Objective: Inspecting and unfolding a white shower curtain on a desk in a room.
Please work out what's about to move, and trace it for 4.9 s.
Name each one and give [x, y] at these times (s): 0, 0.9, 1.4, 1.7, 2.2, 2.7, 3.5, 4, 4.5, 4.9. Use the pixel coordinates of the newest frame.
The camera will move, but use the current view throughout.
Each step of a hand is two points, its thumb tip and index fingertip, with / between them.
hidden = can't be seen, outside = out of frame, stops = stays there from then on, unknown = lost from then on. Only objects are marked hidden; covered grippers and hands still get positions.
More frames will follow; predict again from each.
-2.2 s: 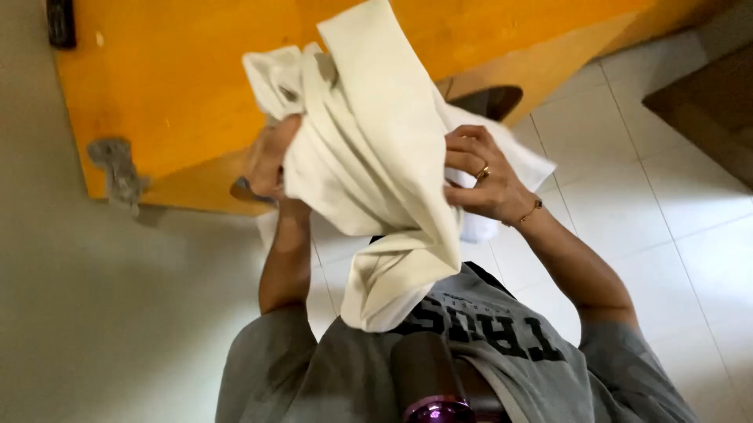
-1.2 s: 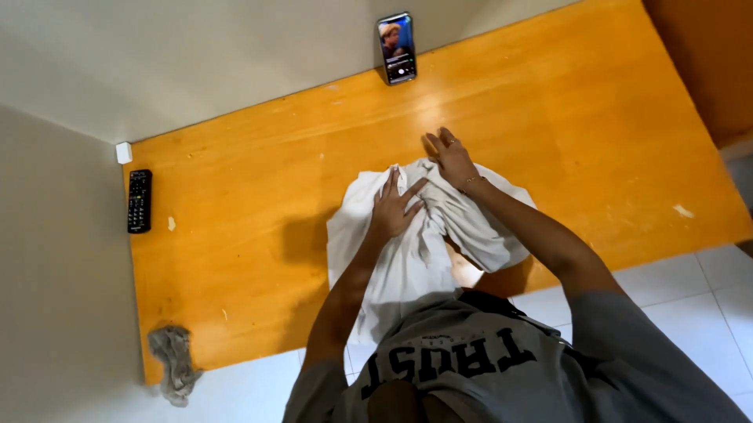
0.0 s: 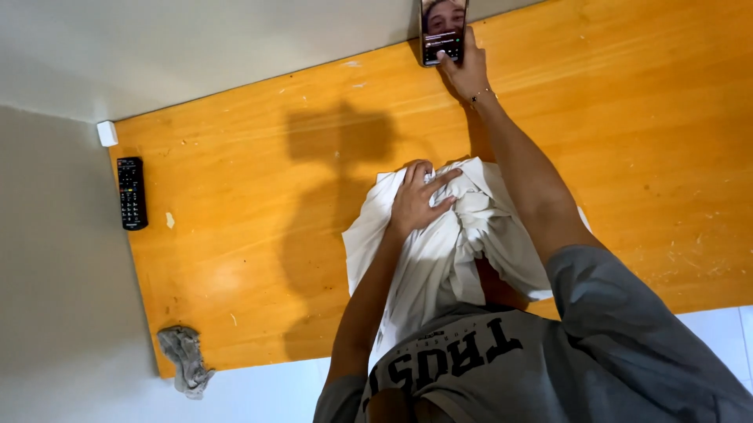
white shower curtain: [453, 241] [454, 238] [451, 239] [450, 237] [451, 240] [454, 239] [451, 243] [451, 255] [422, 329] [424, 371]
left hand: [454, 200]/[460, 170] [455, 197]/[460, 168] [454, 199]/[459, 170] [453, 197]/[459, 170] [454, 199]/[460, 172] [456, 197]/[461, 172] [453, 196]/[458, 170] [439, 236]/[431, 208] [356, 360]/[349, 345] [380, 421]/[365, 411]
right hand: [437, 53]/[453, 29] [431, 59]/[455, 23] [440, 44]/[452, 21] [441, 40]/[451, 21] [440, 47]/[454, 26] [434, 57]/[456, 19] [445, 64]/[472, 20] [482, 184]/[483, 161] [429, 266]/[429, 244] [412, 355]/[389, 326]

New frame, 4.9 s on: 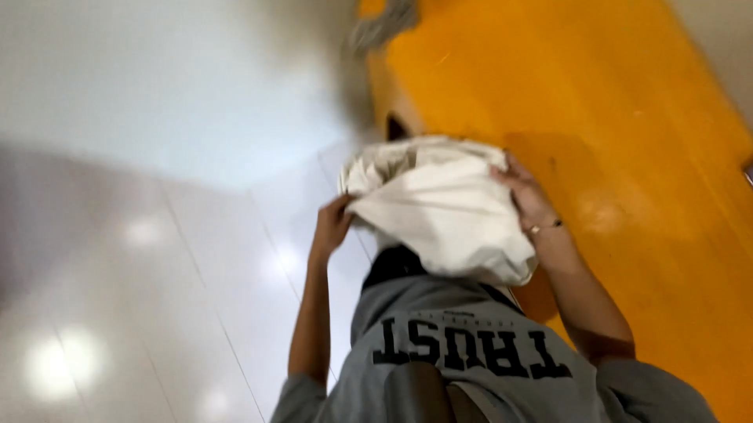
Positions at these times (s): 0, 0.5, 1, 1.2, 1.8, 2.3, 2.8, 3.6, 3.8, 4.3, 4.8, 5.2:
white shower curtain: [441, 209] [363, 211] [270, 306] [251, 327] [251, 330] [269, 298] [337, 265] [381, 223] [384, 217] [384, 212] [355, 210] [324, 195]
left hand: [351, 211]/[354, 194] [303, 272]/[295, 259] [249, 391]/[235, 382] [229, 416]/[214, 410] [236, 377]/[219, 374] [250, 342]/[239, 334] [277, 290]/[266, 265] [185, 173]/[191, 170] [208, 157]/[216, 157] [235, 135]/[231, 128] [352, 199]/[356, 191] [287, 182]/[298, 171]
right hand: [489, 171]/[484, 152] [427, 156]/[433, 143] [290, 238]/[285, 229] [272, 259]/[266, 253] [254, 292]/[237, 293] [278, 271]/[269, 263] [382, 219]/[378, 207] [554, 151]/[560, 155] [531, 143]/[537, 148] [523, 139]/[522, 147] [330, 158]/[336, 159] [359, 153]/[357, 161]

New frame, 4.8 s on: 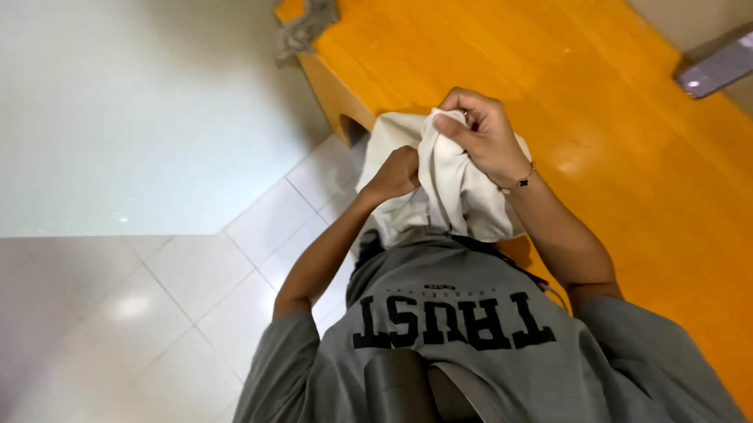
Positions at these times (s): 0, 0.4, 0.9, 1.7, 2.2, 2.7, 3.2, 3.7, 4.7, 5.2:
white shower curtain: [445, 182] [398, 171] [369, 156] [436, 173] [452, 224] [491, 240] [521, 282] [527, 287] [492, 285] [529, 350]
left hand: [424, 173]/[426, 164] [359, 160]/[372, 146] [359, 126]/[378, 106] [387, 190]/[395, 167] [400, 141]/[405, 127] [367, 8]/outside [446, 51]/[450, 41] [498, 68]/[491, 75] [588, 164]/[596, 170] [582, 162]/[592, 169]
right hand: [437, 120]/[441, 122] [434, 120]/[425, 130] [394, 234]/[401, 174] [416, 196]/[425, 169] [493, 262]/[511, 238] [669, 395]/[683, 384] outside/[723, 411] [668, 406]/[699, 399] [534, 385]/[563, 369] outside

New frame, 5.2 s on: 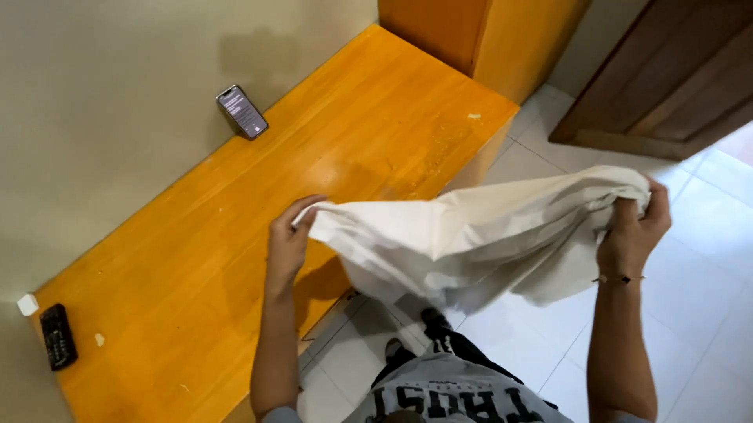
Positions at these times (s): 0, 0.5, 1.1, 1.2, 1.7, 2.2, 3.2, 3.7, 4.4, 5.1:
white shower curtain: [471, 239] [474, 257] [525, 272] [518, 268] [507, 227] [517, 219] [479, 250] [506, 250] [500, 250] [470, 231]
left hand: [317, 209]/[323, 200] [421, 202]/[431, 198] [524, 207]/[535, 192] [513, 208]/[522, 192] [429, 151]/[429, 138] [443, 129]/[464, 102] [498, 141]/[515, 117] [519, 133]/[542, 102] [512, 127]/[530, 102] [476, 117]/[481, 100]
right hand: [622, 188]/[627, 182] [524, 231]/[518, 202] [500, 248]/[519, 221] [491, 248]/[501, 226] [526, 204]/[519, 204] [564, 207]/[559, 202] [460, 246]/[464, 216] [481, 222]/[500, 199] [486, 210]/[492, 193] [465, 225]/[467, 215]

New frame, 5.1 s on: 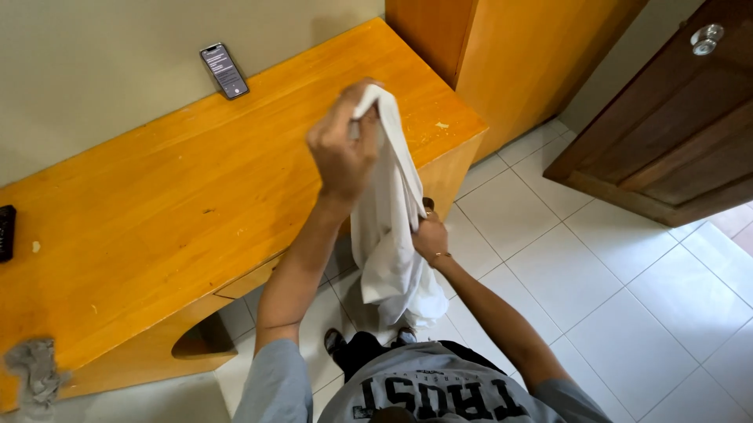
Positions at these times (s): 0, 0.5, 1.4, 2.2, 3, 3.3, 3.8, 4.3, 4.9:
white shower curtain: [388, 223] [371, 203] [349, 257] [426, 311] [416, 316] [415, 308] [422, 298] [420, 291] [350, 252]
left hand: [365, 101]/[367, 85] [252, 77]/[257, 56] [209, 213]/[203, 200] [430, 270]/[436, 258] [421, 284]/[423, 284] [404, 279]/[409, 281] [407, 262]/[405, 266] [442, 254]/[435, 242] [224, 154]/[211, 175]
right hand: [408, 224]/[414, 216] [456, 236]/[452, 223] [447, 242]/[451, 263] [427, 280]/[448, 280] [436, 308]/[440, 306] [448, 310]/[449, 307] [462, 274]/[461, 281] [443, 255]/[445, 240] [472, 283]/[471, 277]

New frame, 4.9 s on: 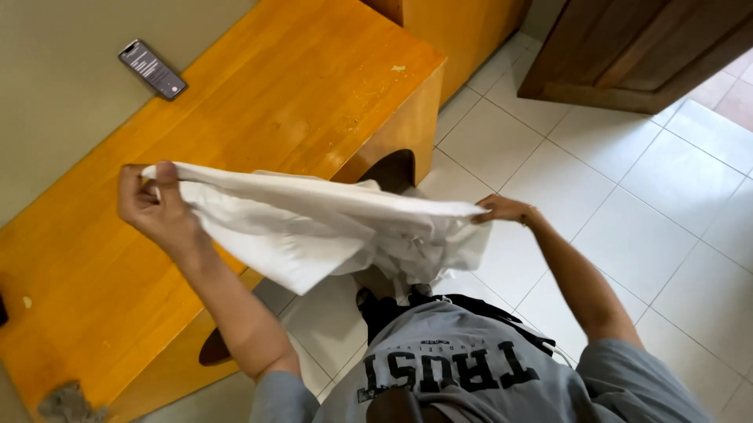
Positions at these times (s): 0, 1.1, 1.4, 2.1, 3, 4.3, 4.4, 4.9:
white shower curtain: [341, 223] [348, 213] [368, 219] [377, 227] [372, 222] [417, 235] [416, 235] [429, 255]
left hand: [171, 156]/[165, 183] [124, 196]/[119, 205] [260, 197]/[240, 184] [278, 243]/[260, 232] [310, 179]/[301, 186] [432, 204]/[446, 194] [443, 204]/[451, 193] [450, 226]/[451, 210]
right hand: [472, 220]/[470, 214] [528, 135]/[516, 120] [476, 167]/[475, 172] [439, 155]/[426, 100] [394, 160]/[400, 99] [443, 213]/[458, 151] [450, 213]/[468, 155] [491, 236]/[470, 171]

